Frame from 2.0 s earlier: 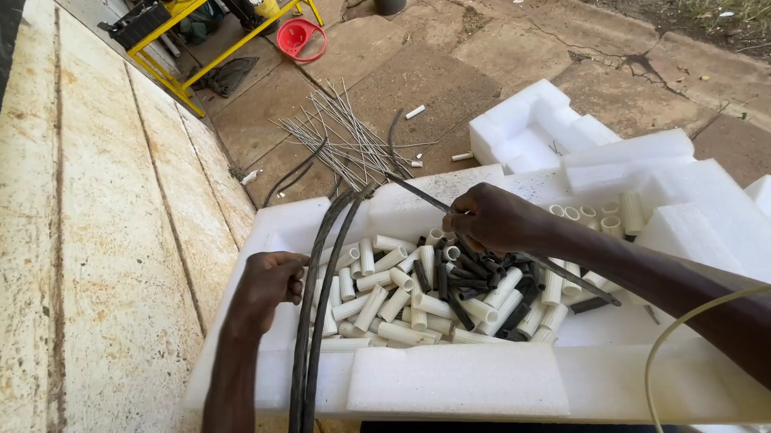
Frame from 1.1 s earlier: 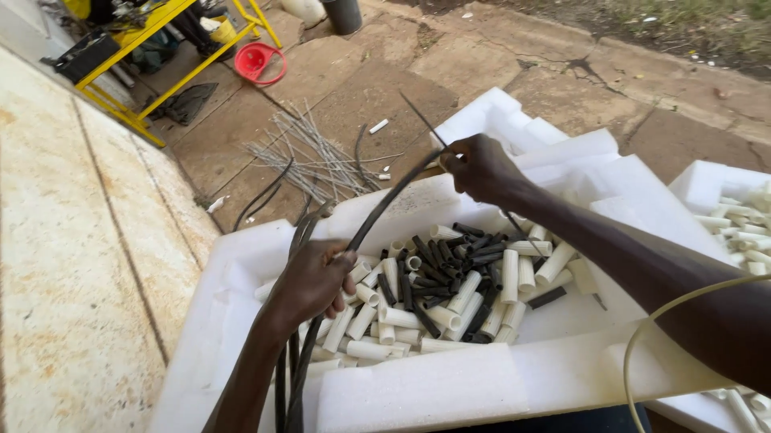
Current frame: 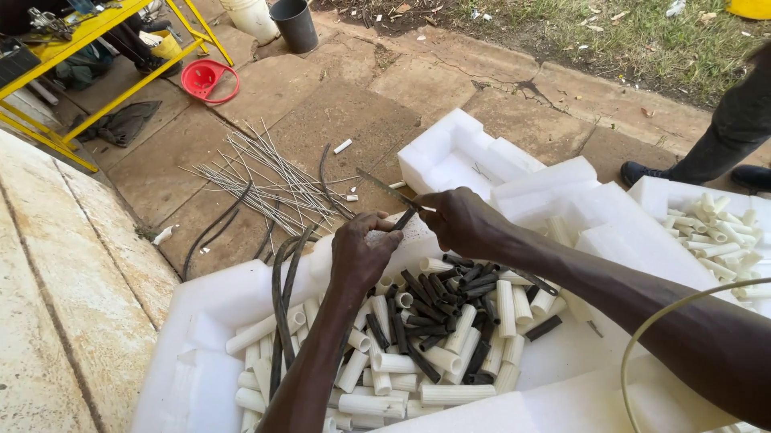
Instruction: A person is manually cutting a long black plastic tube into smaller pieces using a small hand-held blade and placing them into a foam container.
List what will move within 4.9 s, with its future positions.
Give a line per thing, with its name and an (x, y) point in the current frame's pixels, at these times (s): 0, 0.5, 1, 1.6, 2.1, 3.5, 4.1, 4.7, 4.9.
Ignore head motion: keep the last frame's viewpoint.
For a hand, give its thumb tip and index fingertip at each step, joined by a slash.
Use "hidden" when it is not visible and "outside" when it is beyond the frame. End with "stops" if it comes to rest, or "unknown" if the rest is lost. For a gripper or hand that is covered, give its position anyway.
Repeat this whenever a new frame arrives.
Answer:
thin metal hacksaw blade: (455, 229) (441, 235) (445, 239) (446, 238) (444, 239) (472, 255) (453, 244) (438, 237) (440, 236)
right hand: (423, 217)/(416, 205) (419, 222)/(402, 209) (428, 230)/(412, 221) (433, 242)/(416, 226) (436, 241)/(412, 222) (480, 267)/(450, 240) (455, 258)/(431, 231) (415, 238)/(421, 243) (431, 249)/(412, 229)

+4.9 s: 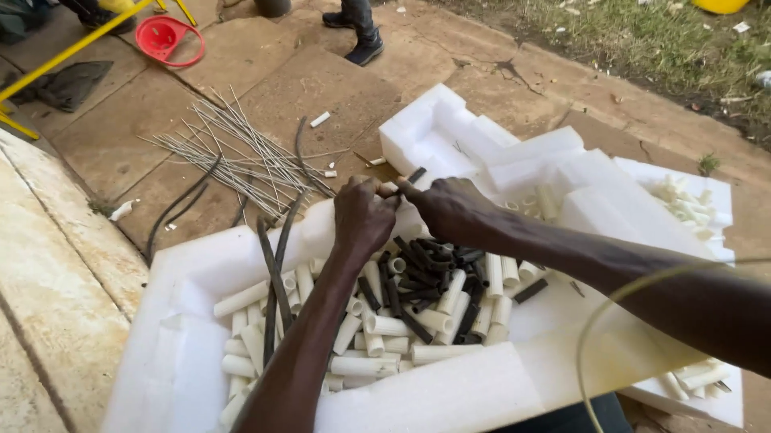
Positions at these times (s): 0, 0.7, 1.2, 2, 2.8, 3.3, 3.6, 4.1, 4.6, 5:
thin metal hacksaw blade: (434, 203) (465, 220) (458, 221) (463, 219) (455, 218) (469, 225) (507, 242) (453, 179) (454, 204) (458, 199)
long black plastic tube: (395, 195) (401, 193) (398, 193) (405, 193) (393, 195) (392, 191) (385, 193) (388, 192) (346, 296) (347, 298)
left hand: (399, 199)/(390, 200) (401, 199)/(394, 200) (396, 201)/(392, 200) (403, 203)/(399, 200) (393, 204)/(388, 202) (392, 200)/(388, 197) (383, 198)/(381, 197) (394, 199)/(390, 195) (385, 183)/(386, 186) (389, 191)/(397, 192)
right hand: (425, 215)/(404, 196) (458, 229)/(434, 209) (443, 228)/(423, 207) (451, 224)/(429, 197) (437, 216)/(443, 227) (457, 229)/(439, 210) (508, 269)/(489, 261) (419, 167)/(399, 152) (421, 187)/(408, 173) (427, 181)/(411, 163)

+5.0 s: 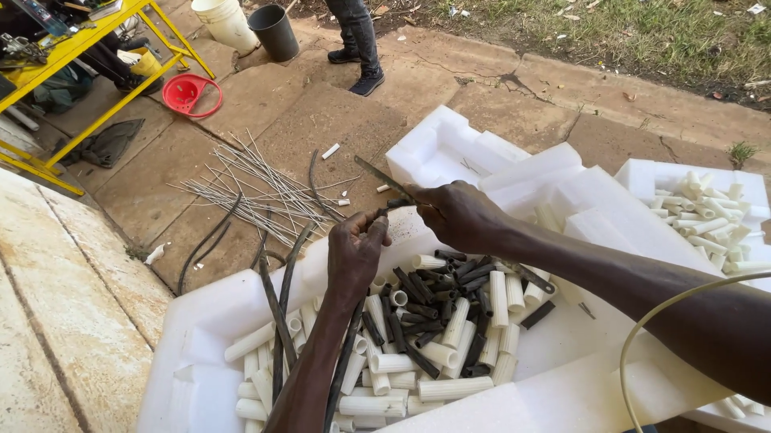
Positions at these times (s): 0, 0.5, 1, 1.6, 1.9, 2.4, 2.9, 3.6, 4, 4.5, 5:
thin metal hacksaw blade: (454, 224) (433, 227) (429, 236) (442, 239) (472, 256) (477, 262) (452, 248) (446, 248) (471, 227) (454, 222) (458, 216)
long black plastic tube: (352, 331) (352, 326) (349, 323) (347, 324) (351, 312) (350, 313) (349, 311) (349, 310) (350, 309) (363, 309) (355, 309)
left hand: (384, 222)/(393, 222) (385, 219)/(384, 236) (392, 235)/(387, 261) (393, 237)/(384, 259) (387, 235)/(390, 254) (388, 237)/(395, 253) (386, 231)/(396, 250) (388, 234)/(398, 253) (383, 233)/(396, 242) (408, 242)/(419, 235) (395, 236)/(395, 229)
right hand: (420, 209)/(405, 192) (415, 221)/(395, 204) (421, 237)/(402, 227) (437, 246)/(414, 228) (450, 249)/(431, 238) (464, 259)/(433, 233) (441, 255)/(411, 228) (420, 245)/(399, 232) (444, 227)/(421, 206) (421, 214)/(417, 215) (429, 209)/(424, 203)

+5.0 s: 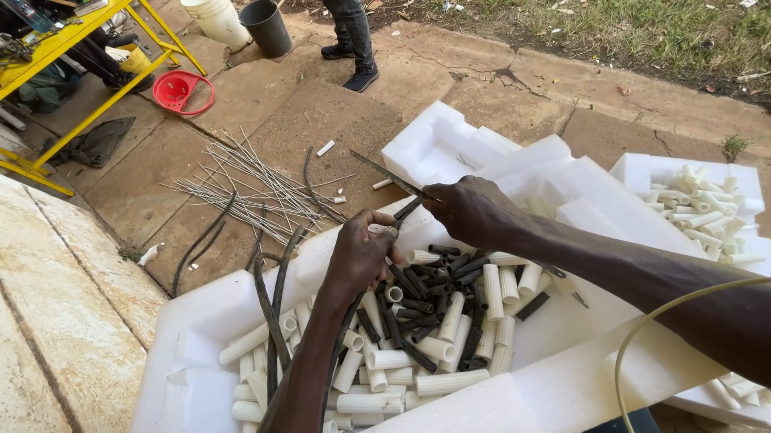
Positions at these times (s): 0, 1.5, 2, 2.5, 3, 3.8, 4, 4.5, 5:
thin metal hacksaw blade: (458, 212) (471, 240) (475, 242) (464, 240) (443, 240) (449, 210) (454, 214) (461, 207) (441, 235)
right hand: (429, 205)/(423, 198) (473, 248)/(470, 244) (469, 255)/(468, 247) (438, 239)/(447, 246) (416, 237)/(429, 243) (408, 210)/(414, 214) (414, 211)/(417, 218) (432, 199)/(436, 203) (428, 239)/(430, 235)

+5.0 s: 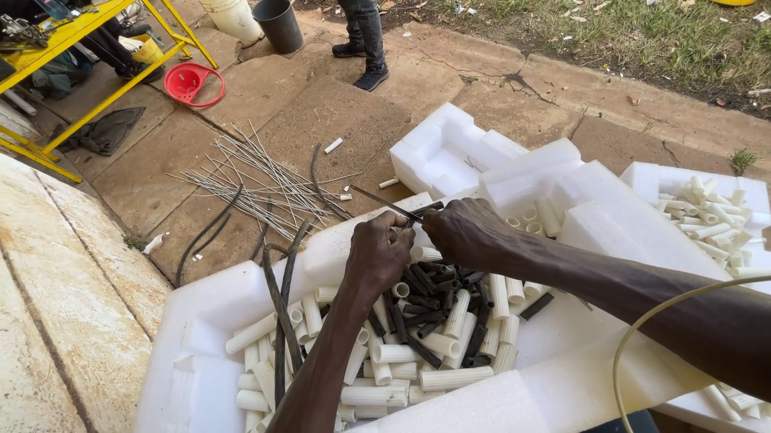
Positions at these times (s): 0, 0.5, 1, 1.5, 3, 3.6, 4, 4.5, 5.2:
thin metal hacksaw blade: (448, 235) (452, 234) (489, 249) (441, 198) (457, 209) (477, 230) (475, 221) (470, 187) (456, 221)
long black plastic tube: (371, 301) (373, 302) (372, 307) (362, 310) (375, 305) (372, 301) (366, 301) (350, 288) (361, 287)
left hand: (411, 231)/(414, 227) (411, 230)/(415, 231) (409, 225)/(411, 225) (402, 225)/(410, 221) (397, 200)/(413, 220) (410, 221)/(428, 229) (412, 235)/(423, 236) (392, 224)/(396, 220) (403, 221)/(399, 213)
right hand: (435, 238)/(437, 234) (444, 239)/(445, 240) (477, 249)/(481, 250) (420, 206)/(433, 205) (431, 207)/(434, 220) (410, 210)/(418, 221) (408, 209)/(411, 214) (442, 175)/(437, 168) (430, 212)/(417, 195)

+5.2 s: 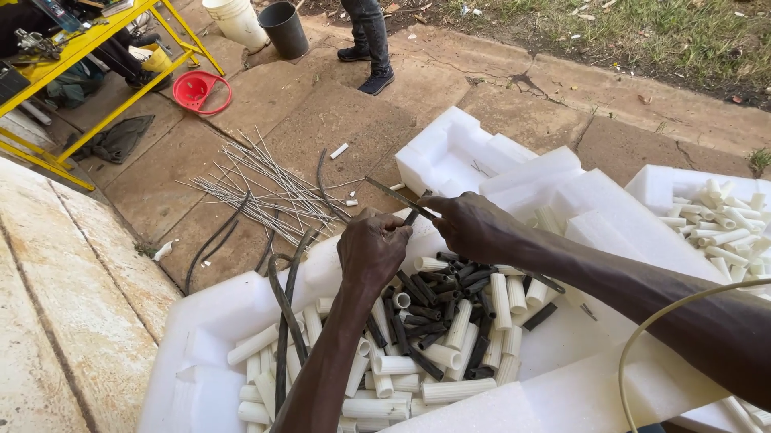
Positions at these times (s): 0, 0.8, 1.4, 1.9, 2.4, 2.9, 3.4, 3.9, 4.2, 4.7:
thin metal hacksaw blade: (464, 233) (450, 236) (467, 264) (465, 256) (497, 254) (496, 255) (485, 253) (465, 248) (506, 256) (502, 260)
long black plastic tube: (367, 301) (366, 299) (375, 337) (374, 320) (386, 308) (385, 309) (383, 310) (378, 309) (392, 311) (386, 310)
left hand: (409, 234)/(405, 225) (410, 229)/(408, 218) (427, 260)/(425, 253) (417, 242)/(412, 238) (428, 240)/(423, 236) (429, 237)/(424, 236) (425, 240)/(420, 237) (420, 239)/(413, 237) (429, 237)/(426, 237) (426, 241)/(421, 241)
right hand: (437, 224)/(423, 206) (437, 233)/(422, 227) (461, 269)/(437, 250) (468, 254)/(441, 240) (493, 263)/(468, 244) (474, 257)/(466, 258) (474, 258)/(449, 243) (444, 248)/(421, 232) (497, 267)/(464, 247) (478, 257)/(471, 257)

